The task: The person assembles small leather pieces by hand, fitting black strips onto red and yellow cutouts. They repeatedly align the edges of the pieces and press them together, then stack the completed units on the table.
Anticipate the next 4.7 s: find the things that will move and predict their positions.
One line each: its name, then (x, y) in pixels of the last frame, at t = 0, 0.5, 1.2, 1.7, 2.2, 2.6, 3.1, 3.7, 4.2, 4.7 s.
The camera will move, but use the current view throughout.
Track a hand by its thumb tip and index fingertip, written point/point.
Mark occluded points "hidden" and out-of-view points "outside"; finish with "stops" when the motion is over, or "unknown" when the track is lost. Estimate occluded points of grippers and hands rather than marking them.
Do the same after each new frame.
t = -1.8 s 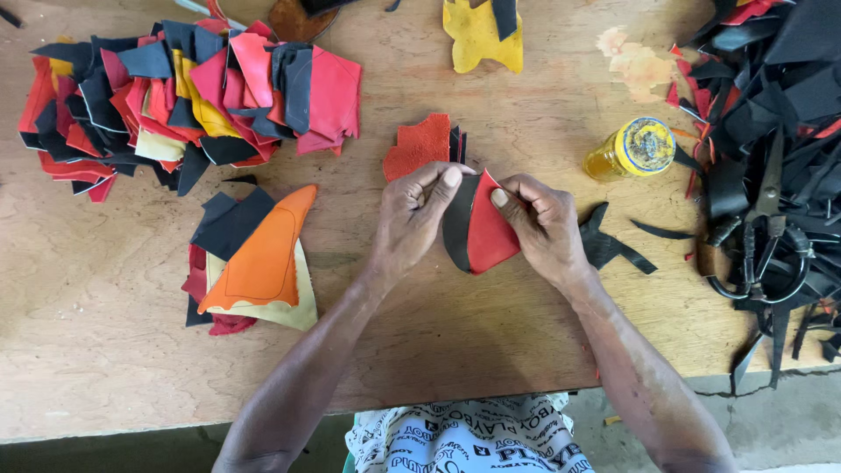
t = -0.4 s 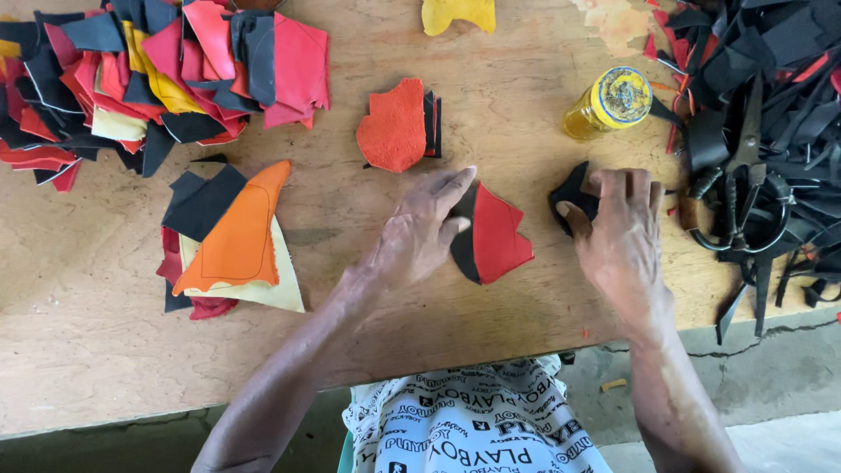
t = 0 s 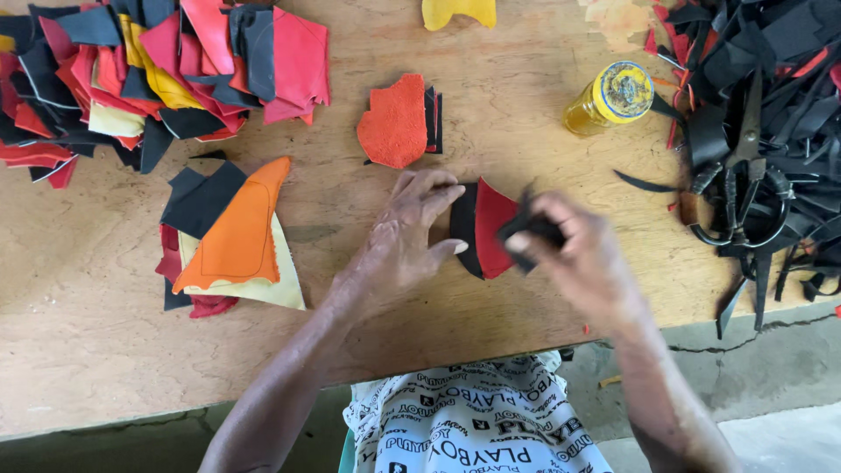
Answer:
curved red and black leather piece: (484, 229) (482, 246) (487, 243) (485, 221) (476, 232) (488, 236) (481, 202) (472, 192) (469, 199) (481, 174)
black leather rubbing scrap: (530, 231) (483, 213) (495, 182) (493, 252) (489, 231) (520, 174) (565, 183) (599, 176) stops
left hand: (460, 251)/(460, 187) (455, 257)/(459, 188) (457, 257)/(461, 191) (458, 259)/(458, 190) (460, 262)/(459, 182) (457, 259)/(462, 188) (452, 186)/(453, 155) (457, 141)/(458, 120) (457, 138)/(450, 116) (474, 193)/(462, 159)
right hand: (513, 247)/(523, 233) (485, 226)/(490, 211) (490, 195)/(497, 182) (487, 261)/(491, 249) (480, 227)/(496, 225) (506, 175)/(525, 173) (535, 178)/(541, 135) (474, 175)/(472, 149) (472, 183)/(471, 163) (490, 156)/(494, 151)

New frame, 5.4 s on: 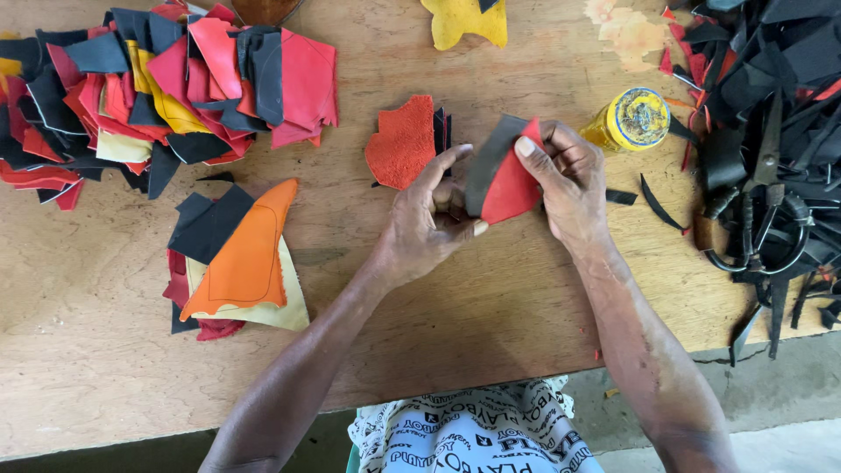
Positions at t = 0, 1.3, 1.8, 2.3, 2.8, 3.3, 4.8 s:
curved red and black leather piece: (502, 171) (517, 203) (472, 170) (337, 52) (291, 50) stops
orange-red suede cutout stack: (403, 142) (403, 142) (403, 142) (403, 142) (403, 142) (433, 151) (460, 152)
left hand: (484, 226)/(463, 146) (471, 272)/(515, 260) (453, 241)/(444, 213) (338, 113)/(328, 72) (371, 116)/(341, 68) (450, 182)/(420, 106) (461, 197)/(479, 135)
right hand: (521, 146)/(521, 148) (518, 161)/(502, 141) (534, 132)/(499, 127) (494, 171)/(484, 151) (486, 180)/(484, 156) (488, 176)/(486, 132) (498, 172)/(486, 138)

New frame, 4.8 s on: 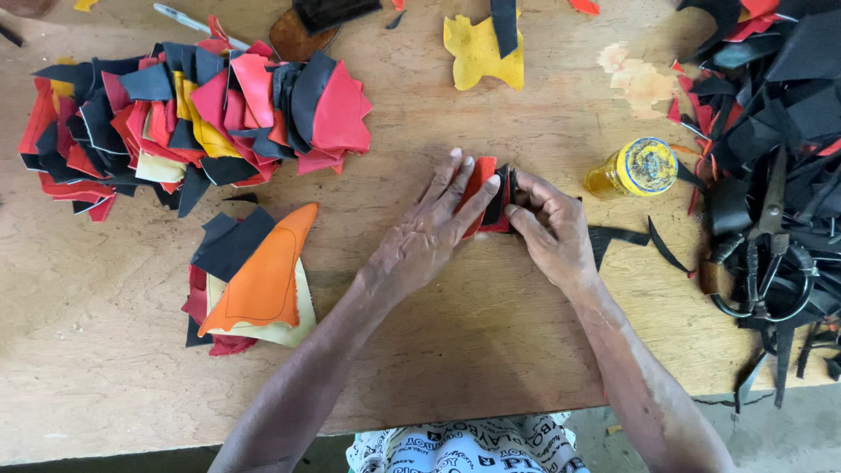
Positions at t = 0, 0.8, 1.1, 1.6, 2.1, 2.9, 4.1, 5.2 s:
square red leather piece: (494, 225) (496, 216) (488, 224) (484, 226) (533, 187) (474, 199) (448, 201) (450, 213)
square dark leather piece: (510, 194) (511, 182) (523, 198) (516, 205) (575, 184) (465, 249) (509, 204) (506, 212)
orange-red suede cutout stack: (476, 192) (477, 182) (478, 174) (471, 178) (464, 183) (431, 166) stops
left hand: (475, 232)/(494, 176) (466, 220)/(500, 178) (457, 213)/(493, 175) (452, 192)/(476, 156) (485, 231)/(483, 172) (454, 182)/(458, 184) (457, 197)/(446, 171) (460, 202)/(467, 182)
right hand: (511, 210)/(500, 178) (512, 208)/(505, 174) (522, 216)/(511, 189) (521, 216)/(510, 195) (573, 191)/(583, 180) (488, 253)/(466, 245) (507, 210)/(522, 181) (505, 210)/(517, 187)

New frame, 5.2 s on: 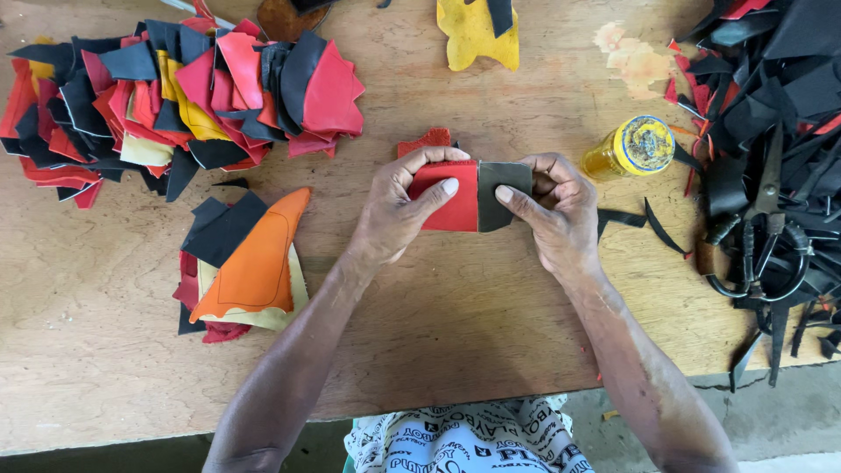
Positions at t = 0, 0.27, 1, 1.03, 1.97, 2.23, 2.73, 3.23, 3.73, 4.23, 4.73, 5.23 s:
square red leather piece: (447, 196) (447, 196) (447, 197) (447, 197) (447, 199) (447, 200) (448, 203) (447, 208) (454, 218) (448, 211) (456, 219) (503, 214)
square dark leather piece: (503, 194) (504, 195) (502, 196) (502, 196) (502, 196) (502, 196) (502, 200) (498, 204) (499, 217) (498, 206) (503, 212) (452, 193)
left hand: (457, 184)/(463, 163) (458, 184)/(465, 165) (457, 185)/(465, 166) (457, 185)/(465, 166) (458, 186)/(465, 167) (458, 188)/(463, 168) (457, 189)/(464, 168) (464, 193)/(466, 175) (468, 202)/(471, 183) (465, 198)/(466, 176) (469, 210)/(471, 186) (466, 210)/(465, 180)
right hand: (502, 193)/(514, 170) (500, 194)/(513, 170) (500, 193)/(512, 169) (500, 193)/(511, 168) (499, 193)/(510, 170) (498, 194)/(511, 171) (496, 197)/(507, 177) (489, 199)/(494, 181) (482, 203)/(489, 201) (487, 204)/(488, 187) (486, 205)/(495, 190) (493, 206)/(497, 189)

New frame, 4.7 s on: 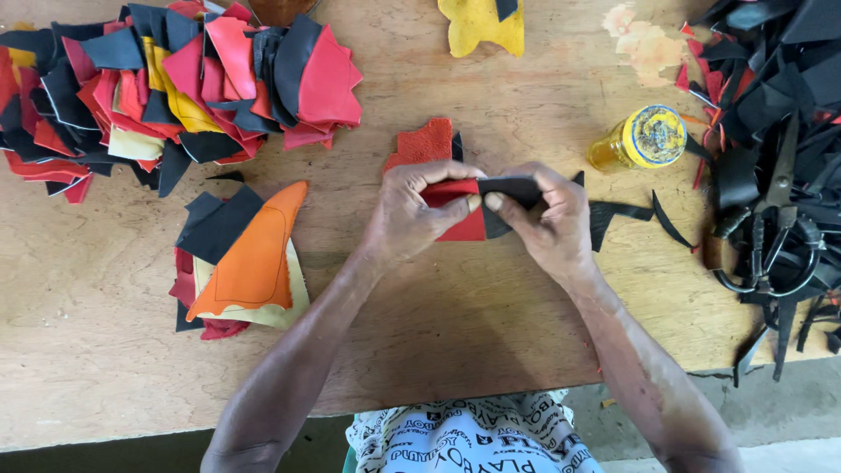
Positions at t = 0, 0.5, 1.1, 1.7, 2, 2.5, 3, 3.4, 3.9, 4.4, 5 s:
square red leather piece: (457, 210) (506, 205) (503, 212) (506, 207) (506, 211) (505, 212) (501, 214) (501, 215) (501, 217) (500, 220) (496, 225)
square dark leather piece: (506, 204) (453, 183) (457, 183) (461, 182) (460, 186) (456, 194) (455, 195) (456, 198) (458, 204) (458, 211) (458, 215)

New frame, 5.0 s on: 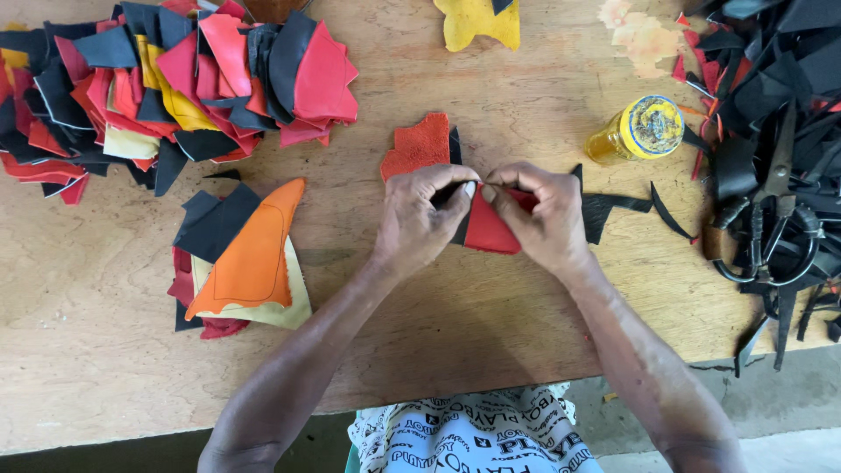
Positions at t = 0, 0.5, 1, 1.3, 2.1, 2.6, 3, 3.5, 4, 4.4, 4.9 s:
black leather rubbing scrap: (599, 212) (599, 212) (599, 212) (599, 212) (599, 212) (597, 196) (502, 243) (491, 240) (491, 206) (512, 175) (563, 202)
square red leather piece: (494, 221) (497, 216) (507, 204) (507, 204) (497, 223) (512, 230) (493, 254) (500, 252) (507, 249) (514, 238) (507, 224)
square dark leather piece: (456, 212) (453, 207) (453, 198) (453, 199) (452, 215) (466, 231) (460, 237) (458, 238) (466, 241) (466, 237) (459, 230)
left hand: (470, 187)/(475, 177) (469, 185)/(474, 174) (460, 173)/(469, 165) (463, 181)/(471, 164) (469, 195)/(475, 183) (467, 222)/(472, 187) (465, 262)/(470, 214) (462, 260)/(461, 217) (465, 264)/(468, 207) (466, 263)/(466, 210) (460, 228)/(463, 204)
right hand: (490, 191)/(488, 185) (490, 188)/(491, 183) (494, 190)/(498, 168) (499, 185)/(500, 172) (492, 197)/(492, 185) (575, 205)/(595, 194) (488, 238)/(501, 230) (487, 248)/(492, 236) (490, 220)/(495, 204) (506, 189)/(517, 170) (524, 198)/(527, 160)

